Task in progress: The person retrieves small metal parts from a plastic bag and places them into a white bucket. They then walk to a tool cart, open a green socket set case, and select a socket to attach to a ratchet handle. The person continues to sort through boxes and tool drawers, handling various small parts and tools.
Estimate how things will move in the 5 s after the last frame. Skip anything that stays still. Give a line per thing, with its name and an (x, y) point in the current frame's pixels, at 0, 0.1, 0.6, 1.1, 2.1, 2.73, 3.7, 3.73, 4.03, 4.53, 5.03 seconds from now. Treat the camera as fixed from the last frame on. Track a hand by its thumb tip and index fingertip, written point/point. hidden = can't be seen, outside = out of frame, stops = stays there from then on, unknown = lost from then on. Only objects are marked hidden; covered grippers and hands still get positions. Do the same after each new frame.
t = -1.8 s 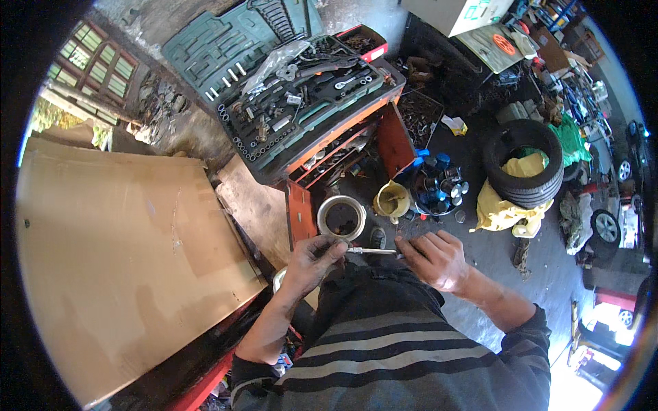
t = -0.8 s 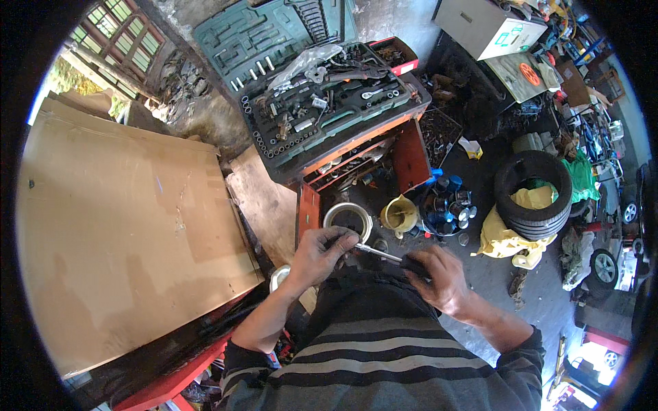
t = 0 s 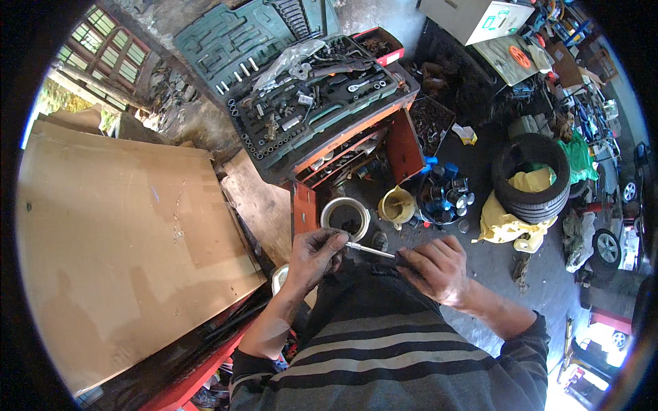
socket driver with black handle: (389, 256) (389, 259) (391, 262) (394, 256) (388, 248) (378, 262) (419, 283) (424, 285) (438, 288) (432, 279) (339, 241)
small metal hose clamp: (342, 240) (343, 243) (346, 243) (349, 233) (345, 230) (340, 242) hidden hidden hidden hidden (309, 225)
left hand: (345, 236)/(349, 237) (345, 238)/(349, 238) (347, 238)/(349, 239) (350, 235)/(354, 227) (339, 232)/(348, 231) (340, 233)/(346, 246) (382, 259)/(387, 265) (387, 262)/(390, 267) (400, 269)/(398, 275) (389, 258)/(388, 266) (302, 214)/(312, 227)
right hand: (399, 273)/(403, 252) (399, 273)/(403, 252) (399, 275)/(403, 250) (410, 255)/(405, 264) (396, 261)/(401, 247) (387, 278)/(390, 259) (441, 286)/(429, 293) (447, 283)/(433, 292) (455, 293)/(447, 284) (449, 290)/(450, 280) (361, 264)/(355, 244)

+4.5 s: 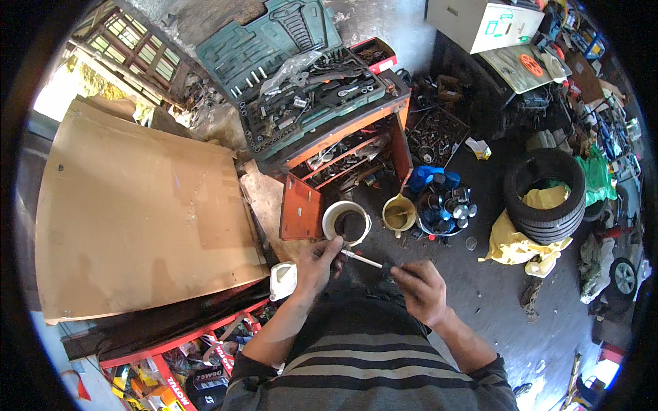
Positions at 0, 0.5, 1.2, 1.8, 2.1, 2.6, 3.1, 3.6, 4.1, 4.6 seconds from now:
socket driver with black handle: (378, 265) (297, 219) (260, 196) (266, 204) (272, 204) (263, 196) (262, 195) (271, 184) (284, 145) (274, 133)
small metal hose clamp: hidden (280, 206) hidden hidden hidden (248, 186) (247, 188) (247, 189) (247, 191) (248, 167)
left hand: (339, 239)/(343, 250) (275, 195)/(285, 208) (242, 184)/(251, 194) (246, 186)/(255, 195) (248, 186)/(256, 197) (241, 182)/(254, 187) (242, 182)/(252, 190) (240, 183)/(248, 188) (243, 191)/(250, 189) (246, 171)/(254, 169)
right hand: (400, 282)/(396, 269) (313, 241)/(308, 221) (266, 211)/(266, 190) (266, 210)/(270, 210) (273, 211)/(279, 207) (266, 194)/(271, 201) (277, 206)/(261, 188) (282, 186)/(275, 175) (287, 149)/(290, 141) (264, 149)/(268, 148)

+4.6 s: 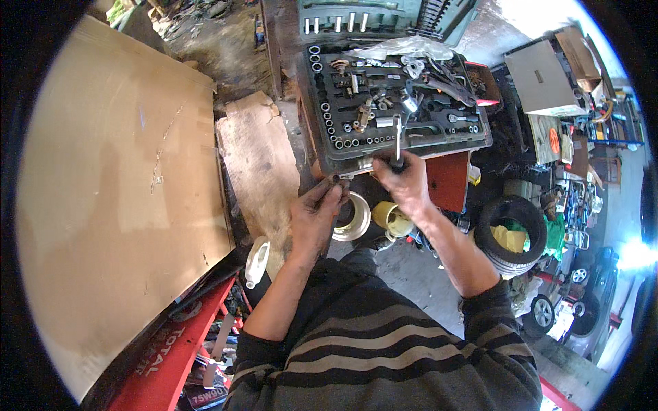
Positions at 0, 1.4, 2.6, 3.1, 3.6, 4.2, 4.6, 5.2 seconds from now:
socket driver with black handle: (398, 150) (381, 137) (365, 136) (384, 198) (395, 222) (466, 292) (494, 344) (487, 353)
small metal hose clamp: (336, 180) (327, 193) (323, 201) (352, 204) (367, 215) (445, 286) (474, 313) (483, 330)
short chrome socket: hidden hidden hidden (358, 197) (375, 211) (448, 284) (474, 312) (484, 328)
short chrome socket: (365, 162) (368, 149) hidden hidden hidden hidden hidden hidden
left hand: (339, 189)/(340, 181) (331, 198)/(331, 194) (325, 206)/(326, 198) (354, 206)/(348, 192) (366, 212)/(368, 211) (447, 277)/(443, 275) (477, 311)/(475, 308) (488, 332)/(483, 322)
right hand: (373, 164)/(373, 161) (368, 151)/(376, 151) (369, 145)/(374, 135) (366, 208)/(370, 196) (384, 225)/(391, 213) (460, 303)/(470, 289) (491, 350)/(501, 345) (479, 362)/(490, 356)

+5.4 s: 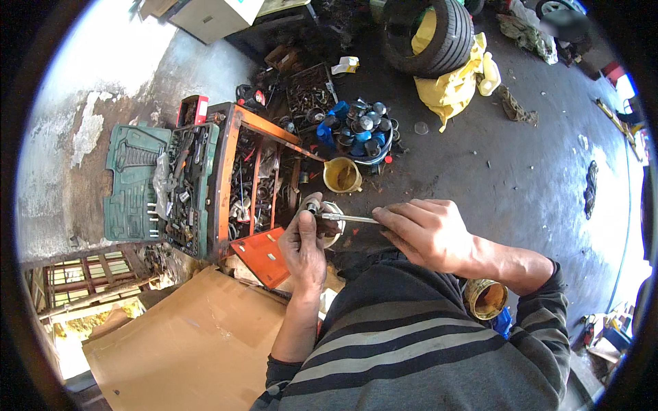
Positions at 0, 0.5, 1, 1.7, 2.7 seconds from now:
socket driver with black handle: (370, 220) (374, 214) (378, 219) (380, 238) (397, 231)
small metal hose clamp: (314, 211) (320, 202) (321, 205) (323, 216) (348, 206)
short chrome socket: (311, 207) (318, 198) (319, 198) (323, 210) (347, 198)
left hand: (303, 214)/(320, 199) (312, 203)/(325, 190) (314, 207)/(326, 188) (320, 220)/(331, 209) (346, 204)/(354, 188)
right hand: (393, 236)/(382, 212) (399, 231)/(386, 206) (399, 235)/(391, 208) (392, 261)/(390, 257) (407, 251)/(409, 237)

